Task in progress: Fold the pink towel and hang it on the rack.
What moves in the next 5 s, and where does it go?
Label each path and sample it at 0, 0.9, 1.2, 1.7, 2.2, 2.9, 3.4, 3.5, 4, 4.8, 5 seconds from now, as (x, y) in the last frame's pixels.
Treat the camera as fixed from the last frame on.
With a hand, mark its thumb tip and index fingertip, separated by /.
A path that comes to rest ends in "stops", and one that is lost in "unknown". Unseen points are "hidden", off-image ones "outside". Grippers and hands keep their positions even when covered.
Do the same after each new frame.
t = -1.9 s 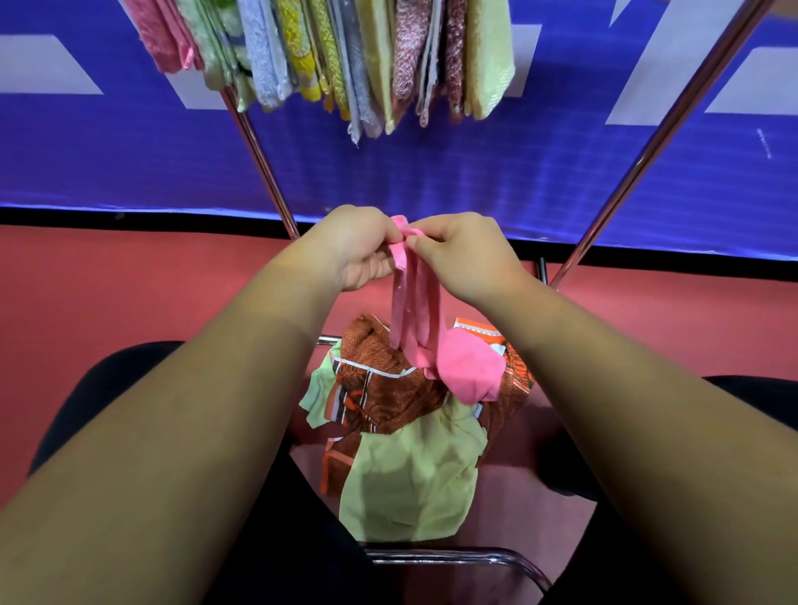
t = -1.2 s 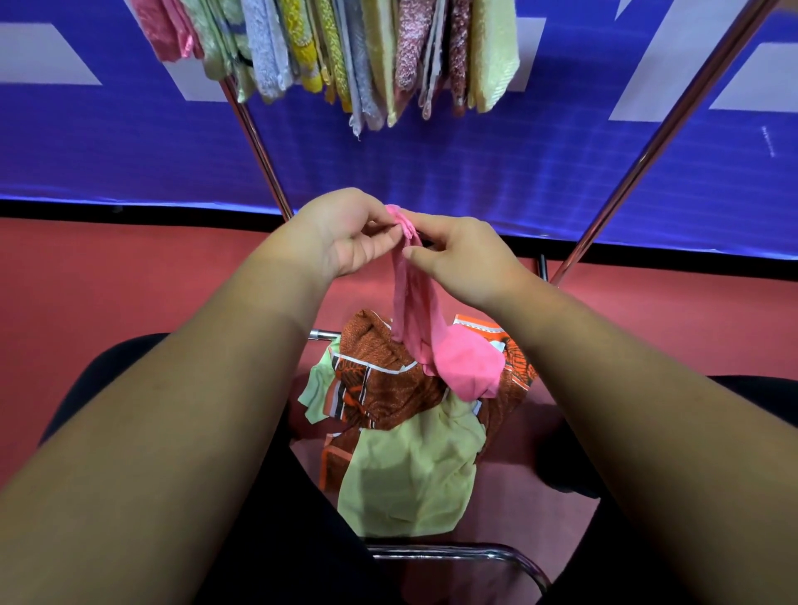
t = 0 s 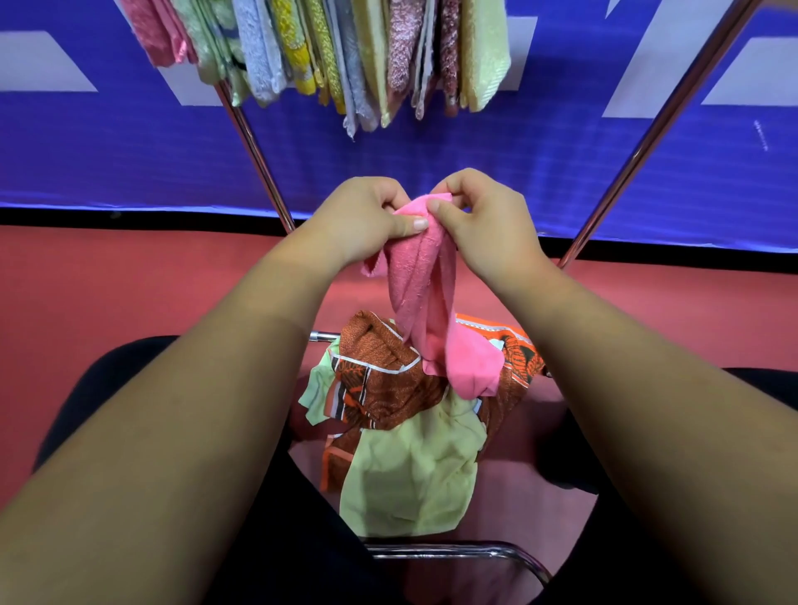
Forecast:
pink towel: (430, 309) (426, 305) (426, 306) (421, 306) (444, 304) (488, 110) hidden hidden hidden hidden hidden
left hand: (424, 225)/(404, 225) (422, 223)/(400, 215) (418, 227)/(404, 214) (383, 237)/(372, 224) (383, 207)/(384, 195) unknown
right hand: (436, 203)/(436, 202) (431, 206)/(440, 204) (429, 220)/(426, 204) (436, 215)/(451, 224) (509, 192)/(501, 196) unknown

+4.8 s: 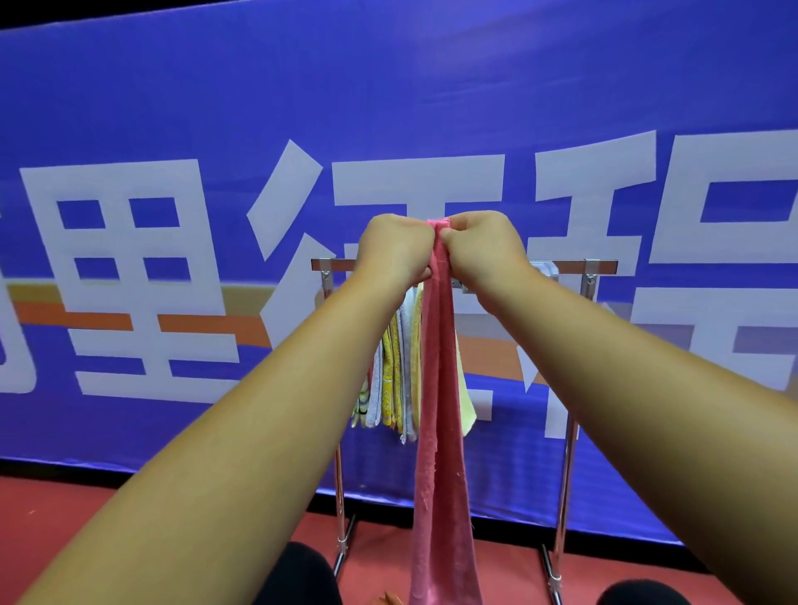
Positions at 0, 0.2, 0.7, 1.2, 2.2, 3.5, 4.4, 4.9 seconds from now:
pink towel: (441, 424) (442, 427) (427, 417) (441, 414) (435, 396) (461, 371) (471, 415) (489, 382)
left hand: (427, 246)/(429, 247) (426, 241)/(439, 230) (453, 223)/(404, 231) (438, 258)/(436, 272) (406, 216)/(416, 224) (476, 394)/(459, 393) (443, 337)/(450, 346) (438, 322)/(441, 317)
right hand: (442, 236)/(433, 251) (448, 237)/(427, 235) (444, 225)/(436, 230) (472, 222)/(451, 226) (432, 314)/(426, 344) (492, 344)/(478, 320) (494, 379)/(513, 403) (506, 345)/(499, 351)

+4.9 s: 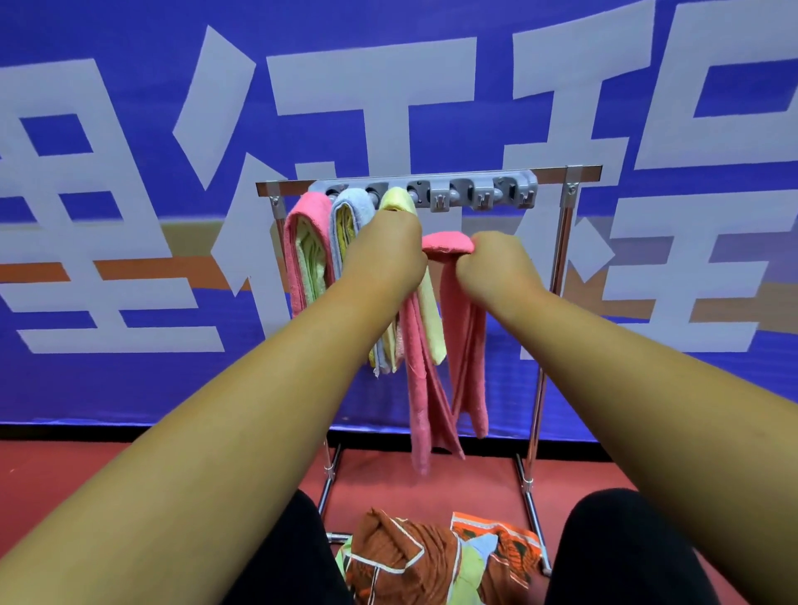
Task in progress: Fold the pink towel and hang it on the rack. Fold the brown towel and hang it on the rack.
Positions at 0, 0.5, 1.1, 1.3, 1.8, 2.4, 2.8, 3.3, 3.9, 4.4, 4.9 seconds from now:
pink towel: (459, 306) (483, 271) (472, 240) (476, 259) (465, 267) (457, 252) (459, 262) (448, 265) (446, 268) (442, 267) (444, 331)
left hand: (399, 242)/(402, 235) (439, 204)/(433, 216) (407, 175)/(414, 174) (409, 194)/(420, 192) (425, 223)/(423, 219) (448, 288)/(427, 290) (437, 293)/(431, 289) (442, 315)/(440, 312) (416, 333)/(421, 327) (446, 358)/(448, 347) (425, 407)/(427, 402)
right hand: (477, 263)/(470, 271) (484, 222)/(477, 222) (481, 184)/(476, 183) (483, 207)/(468, 193) (466, 233)/(468, 225) (469, 309)/(467, 313) (480, 320)/(475, 323) (455, 326)/(456, 333) (461, 334)/(458, 339) (451, 358)/(442, 350) (466, 387)/(458, 391)

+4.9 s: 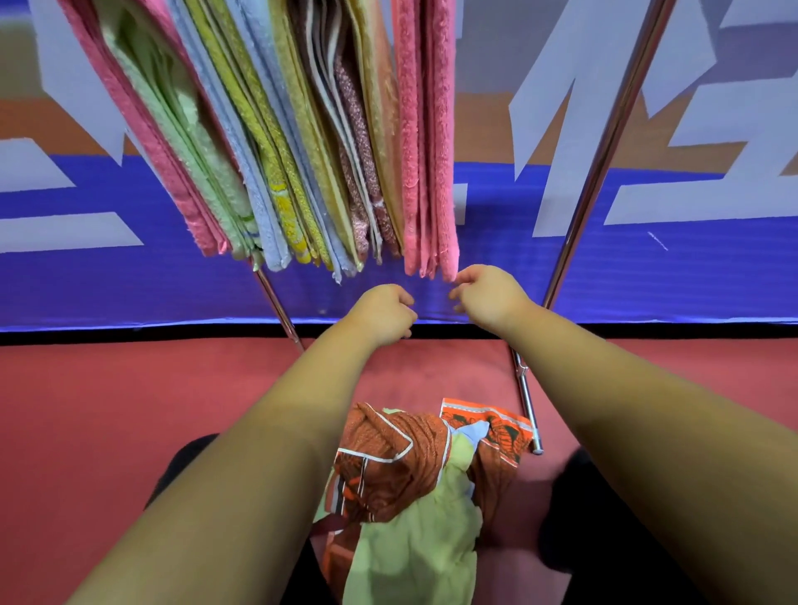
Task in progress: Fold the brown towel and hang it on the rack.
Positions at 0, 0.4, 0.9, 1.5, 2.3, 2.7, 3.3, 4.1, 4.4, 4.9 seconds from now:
brown towel with orange leaf border: (389, 458) (389, 458) (388, 433) (407, 447) (420, 432) (404, 472) (398, 434) (389, 449) (407, 428) (411, 421)
left hand: (406, 320)/(409, 312) (406, 374)/(413, 375) (410, 465)/(410, 469) (415, 434)/(424, 421) (356, 407)/(361, 407) (382, 374)/(386, 371) (362, 380)/(348, 369) (394, 366)/(374, 358) (358, 371)/(351, 366) (376, 346)/(366, 352)
right hand: (463, 293)/(451, 298) (450, 360)/(445, 368) (443, 438)/(444, 437) (432, 429)/(420, 411) (449, 319)/(449, 335) (421, 399)/(429, 360) (440, 358)/(435, 360) (419, 329)/(426, 339) (488, 307)/(487, 314) (474, 324)/(470, 324)

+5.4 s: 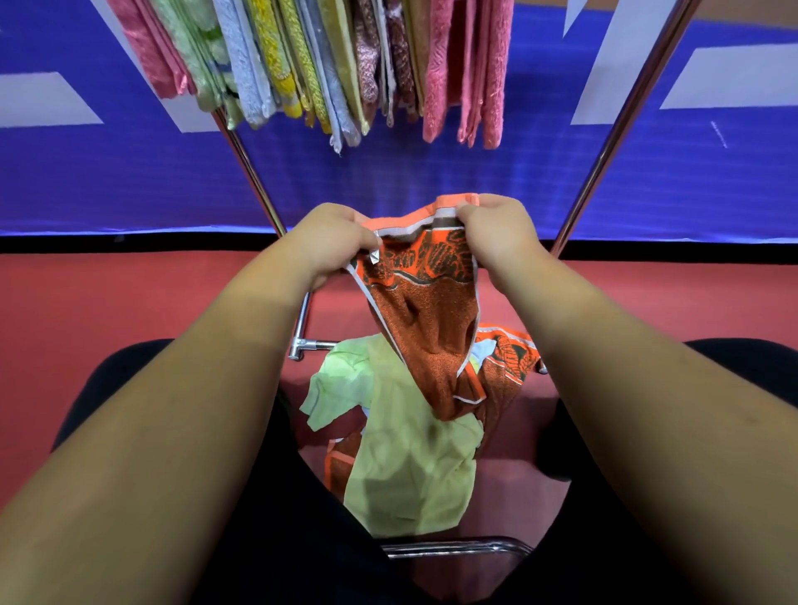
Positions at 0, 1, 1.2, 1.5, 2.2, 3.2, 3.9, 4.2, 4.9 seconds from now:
brown towel with orange leaf border: (426, 306) (431, 352) (432, 352) (434, 348) (419, 312) outside outside outside outside
left hand: (374, 253)/(375, 249) (393, 261)/(407, 247) (393, 262)/(410, 248) (400, 256)/(397, 240) (365, 244)/(356, 245) unknown
right hand: (463, 211)/(447, 216) (413, 268)/(402, 266) (411, 275)/(402, 260) (407, 264)/(395, 255) (442, 212)/(433, 223) unknown

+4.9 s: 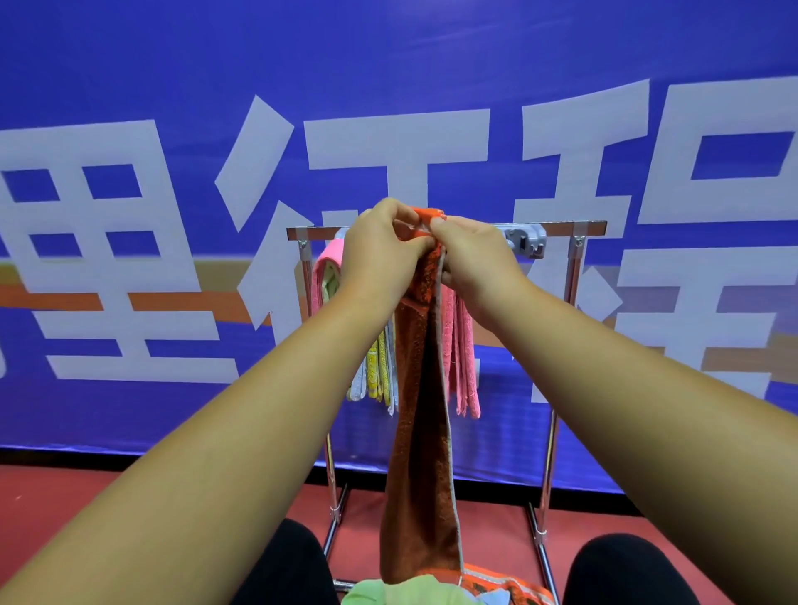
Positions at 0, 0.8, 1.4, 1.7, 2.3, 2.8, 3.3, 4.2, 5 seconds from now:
brown towel with orange leaf border: (421, 405) (431, 396) (431, 383) (431, 394) (433, 483) (433, 472) (422, 456) (423, 449) (411, 450)
left hand: (429, 235)/(417, 223) (440, 272)/(436, 275) (423, 243)/(427, 249) (416, 281)/(428, 293) (438, 497)/(442, 487) (429, 437)/(437, 432) (406, 433)/(416, 424) (389, 434)/(396, 423) (371, 437)/(380, 426)
right hand: (432, 226)/(411, 228) (460, 213)/(440, 230) (419, 350)/(415, 351) (425, 358)/(417, 371) (445, 423)/(432, 432) (463, 429)/(427, 457) (428, 483)/(442, 485) (443, 499)/(445, 501) (476, 477)/(472, 479)

